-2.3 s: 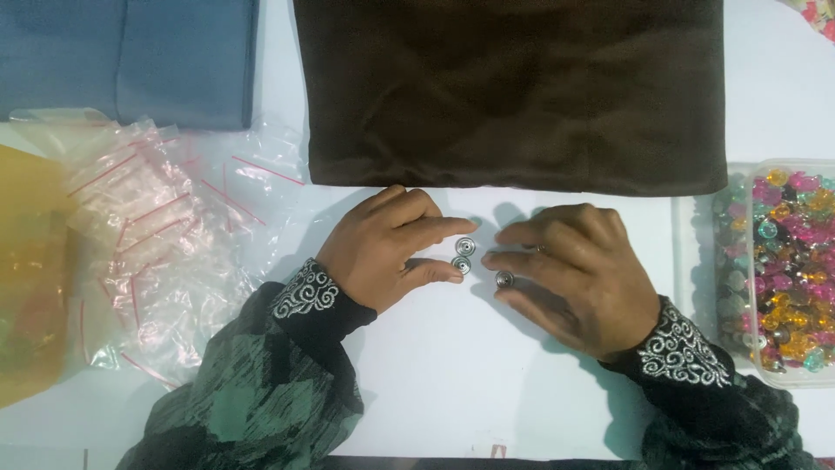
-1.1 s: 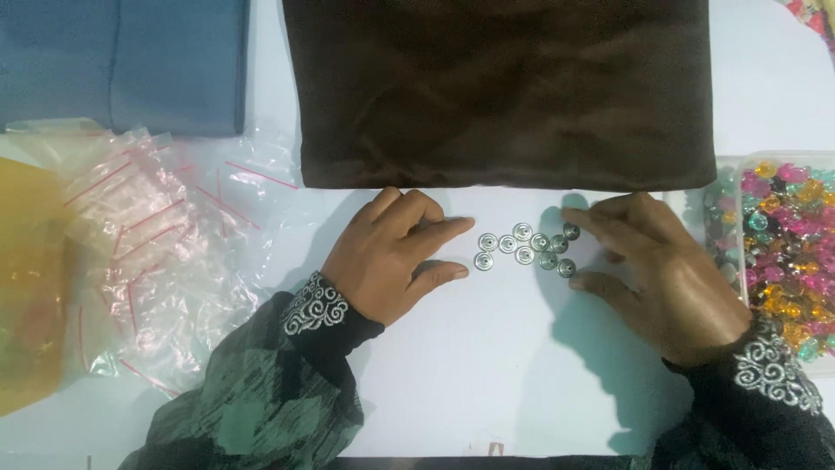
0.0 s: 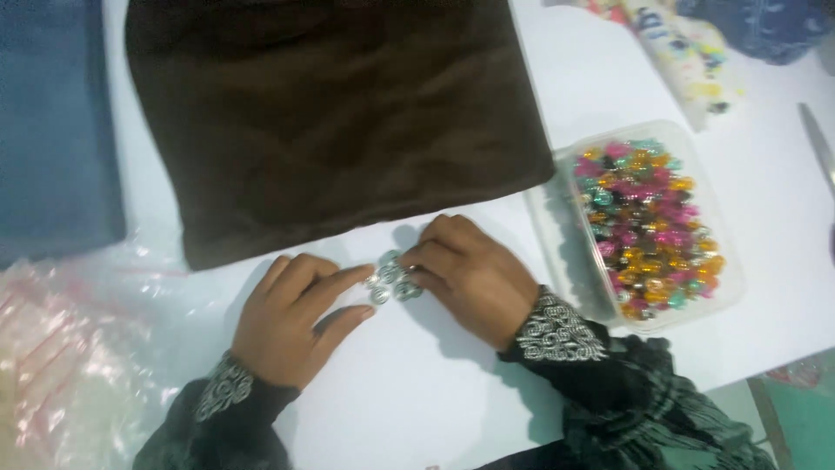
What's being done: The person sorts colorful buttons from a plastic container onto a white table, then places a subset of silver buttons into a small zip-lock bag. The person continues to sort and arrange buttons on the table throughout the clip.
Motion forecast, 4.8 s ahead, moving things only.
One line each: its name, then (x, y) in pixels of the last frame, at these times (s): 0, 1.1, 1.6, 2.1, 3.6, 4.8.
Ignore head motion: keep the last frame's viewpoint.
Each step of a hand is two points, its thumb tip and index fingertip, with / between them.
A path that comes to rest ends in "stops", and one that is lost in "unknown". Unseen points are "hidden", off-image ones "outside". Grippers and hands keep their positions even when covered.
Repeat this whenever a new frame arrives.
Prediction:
left hand: (372, 308)/(367, 269) (689, 403)/(712, 364) (670, 290)/(630, 268) (634, 199)/(673, 208) (619, 244)/(633, 205) (615, 240)/(629, 202)
right hand: (411, 271)/(404, 256) (760, 319)/(720, 316) (691, 266)/(666, 269) (736, 215)/(704, 181) (652, 230)/(612, 213) (627, 170)/(622, 155)

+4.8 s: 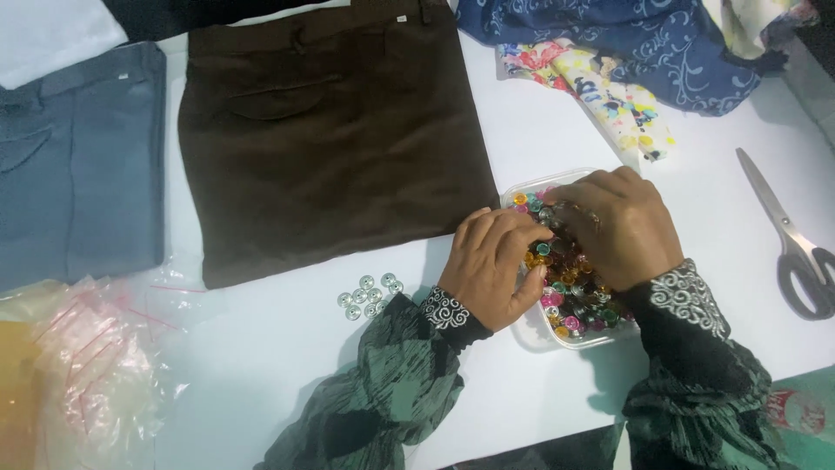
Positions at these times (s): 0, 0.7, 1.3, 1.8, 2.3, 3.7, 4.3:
left hand: (543, 267)/(550, 236) (323, 287)/(333, 260) (307, 279)/(316, 266) (317, 282)/(330, 274) (327, 277)/(340, 271) (322, 277)/(337, 267) (311, 276)/(330, 266)
right hand: (558, 210)/(552, 198) (420, 285)/(411, 273) (388, 268)/(376, 269) (391, 273)/(387, 269) (393, 282)/(388, 270) (362, 289)/(354, 281) (350, 312)/(342, 300)

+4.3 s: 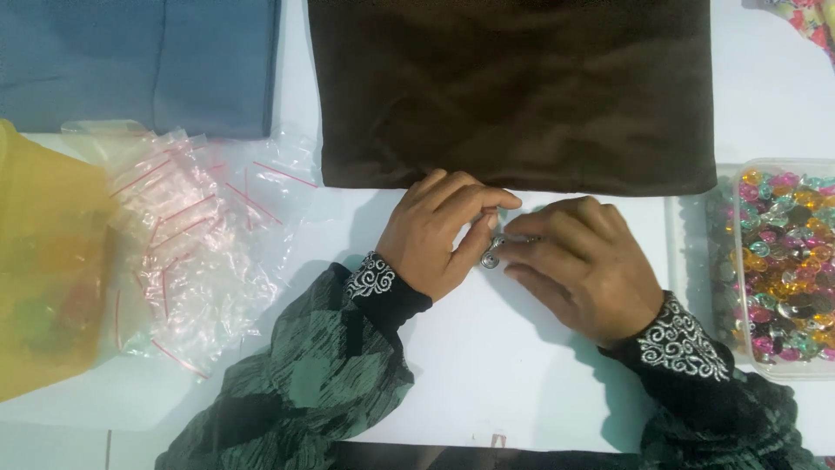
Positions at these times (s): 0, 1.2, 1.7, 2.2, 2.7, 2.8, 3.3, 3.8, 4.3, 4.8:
bunch of silver buttons: (497, 249) (536, 253) stops
small clear zip-lock bag: hidden hidden hidden hidden hidden hidden (183, 323) (200, 311) (248, 283) (411, 217)
left hand: (487, 213)/(511, 207) (524, 250)/(539, 225) (530, 303)/(554, 252) (529, 288)/(544, 240) (249, 361)/(232, 308) (110, 379)/(116, 312) (177, 346)/(135, 314) (162, 357)/(99, 317) (157, 343)/(153, 339) (370, 224)/(381, 191)
right hand: (506, 266)/(504, 251) (475, 348)/(476, 346) (620, 306)/(607, 301) (621, 308)/(633, 248) (435, 349)/(428, 270) (370, 354)/(353, 279) (213, 318)/(194, 294) (216, 293)/(215, 291) (274, 247)/(265, 230) (475, 200)/(475, 176)

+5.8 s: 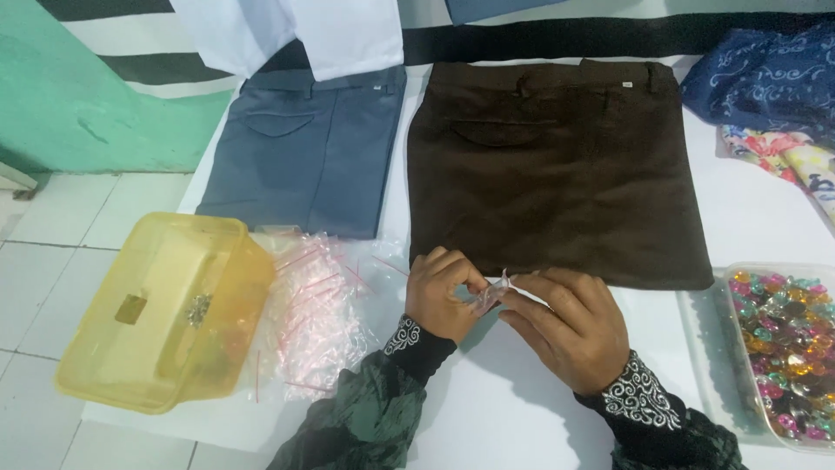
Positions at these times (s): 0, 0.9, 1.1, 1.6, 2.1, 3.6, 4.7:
small clear zip-lock bag: (491, 292) (485, 306) (485, 305) (486, 309) (486, 306) (507, 301) (493, 300)
left hand: (505, 287)/(477, 297) (495, 298)/(486, 302) (492, 291)/(486, 302) (489, 294)/(484, 302) (488, 301)/(498, 291) (503, 294)/(504, 292) (517, 305)/(502, 293)
right hand: (500, 309)/(504, 290) (505, 313)/(513, 302) (504, 315)/(508, 305) (497, 321)/(501, 311) (497, 325)/(500, 317) (517, 314)/(511, 313) (557, 323)/(557, 307)

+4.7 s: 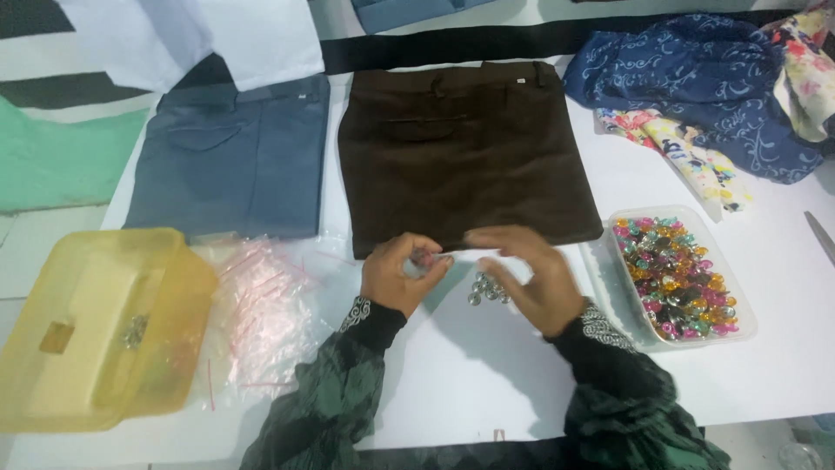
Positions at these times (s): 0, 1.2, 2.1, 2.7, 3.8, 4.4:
bunch of silver buttons: (489, 289) (489, 289) (489, 289) (489, 289) (482, 309) (494, 312)
small clear zip-lock bag: (428, 262) (454, 268) (449, 273) (447, 267) (452, 265) (457, 275)
left hand: (449, 264)/(435, 255) (482, 273)/(472, 261) (481, 277)/(467, 276) (477, 264)/(467, 258) (483, 268)/(473, 257) (485, 276)/(473, 273)
right hand: (478, 263)/(477, 249) (493, 260)/(487, 255) (436, 260)/(424, 256) (476, 330)/(491, 265) (500, 299)/(487, 298) (467, 267)/(455, 263)

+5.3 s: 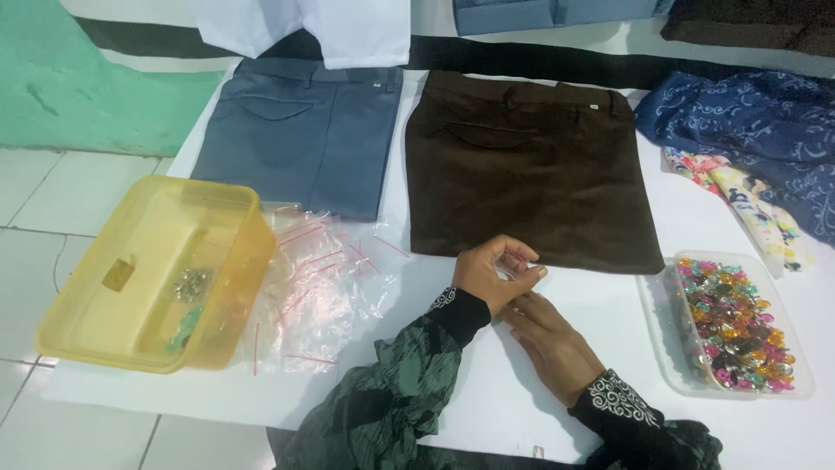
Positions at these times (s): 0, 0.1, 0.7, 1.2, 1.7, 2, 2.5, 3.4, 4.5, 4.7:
bunch of silver buttons: hidden hidden (544, 338) (543, 335) (569, 334) (569, 334) (569, 334) (537, 275) stops
small clear zip-lock bag: (510, 268) (511, 268) (513, 270) (516, 273) (523, 278) (525, 288) (517, 289) (518, 273) stops
left hand: (543, 273)/(533, 264) (544, 273)/(532, 265) (546, 277)/(535, 269) (550, 281)/(537, 271) (552, 288)/(544, 273) (557, 301)/(538, 288) (549, 290)/(531, 288) (553, 284)/(543, 273) stops
right hand: (516, 332)/(500, 308) (523, 338)/(506, 312) (557, 338)/(537, 317) (549, 323)/(536, 318) (575, 309)/(571, 298) (559, 283)/(549, 273) (524, 280)/(521, 276) (555, 352)/(535, 329) (547, 330)/(544, 334) (556, 323)/(547, 320)

